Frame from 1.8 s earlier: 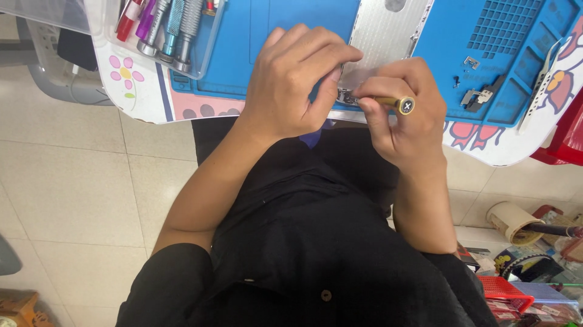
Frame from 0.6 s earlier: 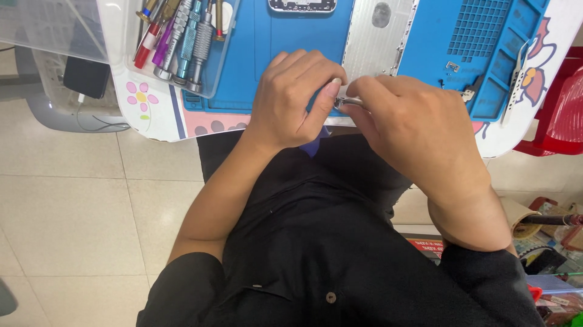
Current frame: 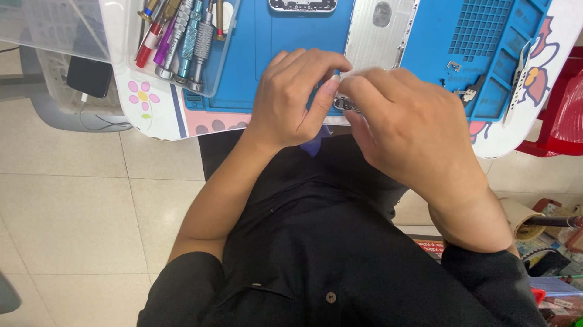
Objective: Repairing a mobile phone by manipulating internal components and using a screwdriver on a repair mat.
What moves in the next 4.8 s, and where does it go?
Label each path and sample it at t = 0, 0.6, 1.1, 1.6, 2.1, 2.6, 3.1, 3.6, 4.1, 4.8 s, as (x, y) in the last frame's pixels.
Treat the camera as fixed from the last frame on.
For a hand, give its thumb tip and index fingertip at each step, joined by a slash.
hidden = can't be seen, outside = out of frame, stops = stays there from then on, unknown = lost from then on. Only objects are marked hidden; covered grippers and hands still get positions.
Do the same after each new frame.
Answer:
gold precision screwdriver with black collar: hidden hidden (410, 106) (466, 102) (489, 101) (506, 86) (501, 101) (491, 96) (488, 95) (492, 105)
left hand: (336, 80)/(344, 68) (337, 80)/(346, 61) (346, 90)/(352, 68) (355, 113)/(357, 108) (354, 115)/(356, 107) (354, 104)/(363, 85) (354, 99)/(363, 80) (352, 98)/(364, 77) (352, 98)/(362, 77) (348, 97)/(356, 81)
right hand: (348, 112)/(349, 91) (352, 100)/(358, 95) (403, 115)/(411, 98) (462, 100)/(475, 96) (484, 100)/(497, 100) (499, 100)/(508, 88) (511, 114)/(500, 99) (502, 103)/(483, 93) (498, 99)/(480, 91) (506, 110)/(489, 102)

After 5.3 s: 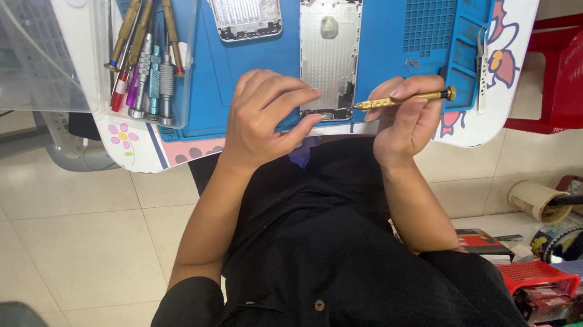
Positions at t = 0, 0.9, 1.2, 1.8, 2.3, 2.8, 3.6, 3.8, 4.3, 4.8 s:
gold precision screwdriver with black collar: (396, 100) (373, 93) (376, 93) (373, 95) (374, 95) (383, 100) (366, 115) (367, 116) (364, 117) (373, 107)
left hand: (318, 114)/(312, 96) (321, 108)/(313, 102) (319, 106)/(313, 104) (324, 111)/(312, 104) (326, 110)/(313, 105) (306, 115)/(308, 100) (295, 103)/(301, 93) (299, 105)/(301, 99) (297, 106)/(304, 99) (303, 114)/(306, 104)
right hand: (417, 102)/(401, 93) (386, 94)/(373, 88) (391, 94)/(378, 88) (385, 96)/(373, 90) (384, 96)/(374, 89) (398, 102)/(383, 94) (366, 123)/(365, 109) (366, 123)/(364, 109) (363, 125)/(360, 112) (382, 115)/(374, 100)

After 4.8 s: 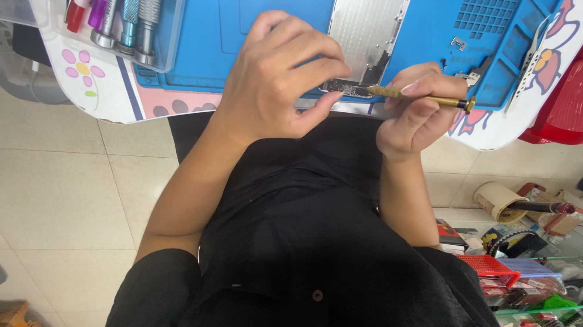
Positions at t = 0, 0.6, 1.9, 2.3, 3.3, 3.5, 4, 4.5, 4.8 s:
gold precision screwdriver with black collar: (414, 96) (410, 97) (416, 96) (413, 96) (412, 96) (412, 96) (428, 100) (409, 96) (407, 95)
left hand: (326, 88)/(334, 76) (341, 91)/(338, 87) (343, 89)/(341, 85) (345, 92)/(340, 85) (342, 93)/(340, 86) (343, 92)/(341, 85) (327, 101)/(338, 84) (334, 106)/(338, 96) (335, 103)/(339, 95)
right hand: (427, 109)/(414, 87) (427, 107)/(413, 88) (434, 107)/(415, 87) (428, 106)/(412, 87) (426, 106)/(411, 87) (427, 106)/(411, 87) (444, 112)/(425, 90) (416, 106)/(405, 90) (411, 104)/(400, 88)

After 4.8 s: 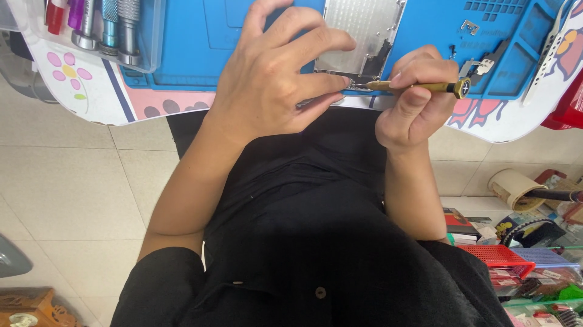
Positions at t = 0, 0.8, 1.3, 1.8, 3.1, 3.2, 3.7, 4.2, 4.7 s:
gold precision screwdriver with black collar: (411, 86) (392, 103) (370, 100) (378, 107) (354, 100) (357, 104) (389, 110) (434, 111) (539, 88)
left hand: (332, 97)/(336, 88) (326, 101)/(335, 90) (330, 99)/(334, 86) (330, 101)/(333, 87) (331, 100)/(332, 89) (330, 101)/(333, 90) (329, 100)/(335, 87) (336, 77)/(349, 41) (331, 63)/(342, 34)
right hand: (414, 97)/(404, 77) (375, 104)/(372, 91) (369, 107)/(380, 101) (363, 108)/(365, 77) (364, 120)/(359, 105) (359, 110)/(359, 101) (382, 114)/(386, 103) (435, 116)/(434, 109) (549, 121)/(547, 92)

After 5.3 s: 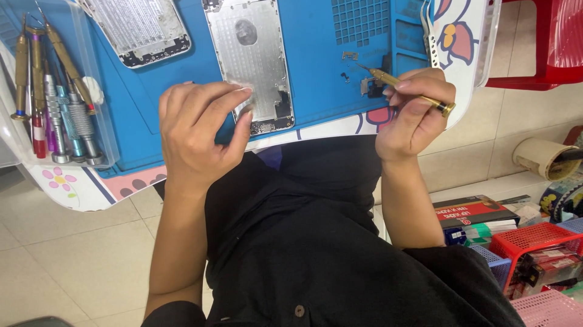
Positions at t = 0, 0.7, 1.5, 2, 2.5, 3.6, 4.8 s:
gold precision screwdriver with black collar: (405, 87) (395, 83) (352, 116) (297, 115) (301, 115) stops
left hand: (248, 111)/(246, 96) (247, 111)/(245, 97) (235, 120)/(235, 102) (249, 132)/(234, 123) (249, 130)/(235, 127) (252, 131)/(239, 128) (252, 130)/(239, 127)
right hand: (422, 102)/(409, 85) (409, 89)/(395, 78) (365, 128)/(354, 111) (316, 119)/(304, 113) (320, 119)/(310, 111) stops

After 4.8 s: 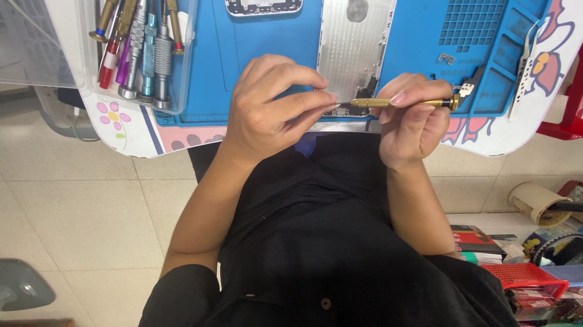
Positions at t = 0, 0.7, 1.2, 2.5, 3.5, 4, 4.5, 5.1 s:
gold precision screwdriver with black collar: (398, 103) (404, 108) (381, 118) (364, 131) (358, 127) (357, 131) (359, 127) (350, 128)
left hand: (336, 106)/(329, 100) (310, 90)/(328, 82) (311, 90)/(325, 85) (307, 96)/(320, 89) (307, 100)/(316, 92) (308, 100)/(316, 92) (308, 98)/(317, 90) (309, 94)/(320, 86)
right hand: (425, 110)/(401, 101) (425, 116)/(409, 105) (386, 127)/(376, 114) (355, 134)/(353, 124) (342, 127)/(347, 114) (340, 136)/(343, 105) (344, 129)/(346, 109) (344, 129)/(342, 99)

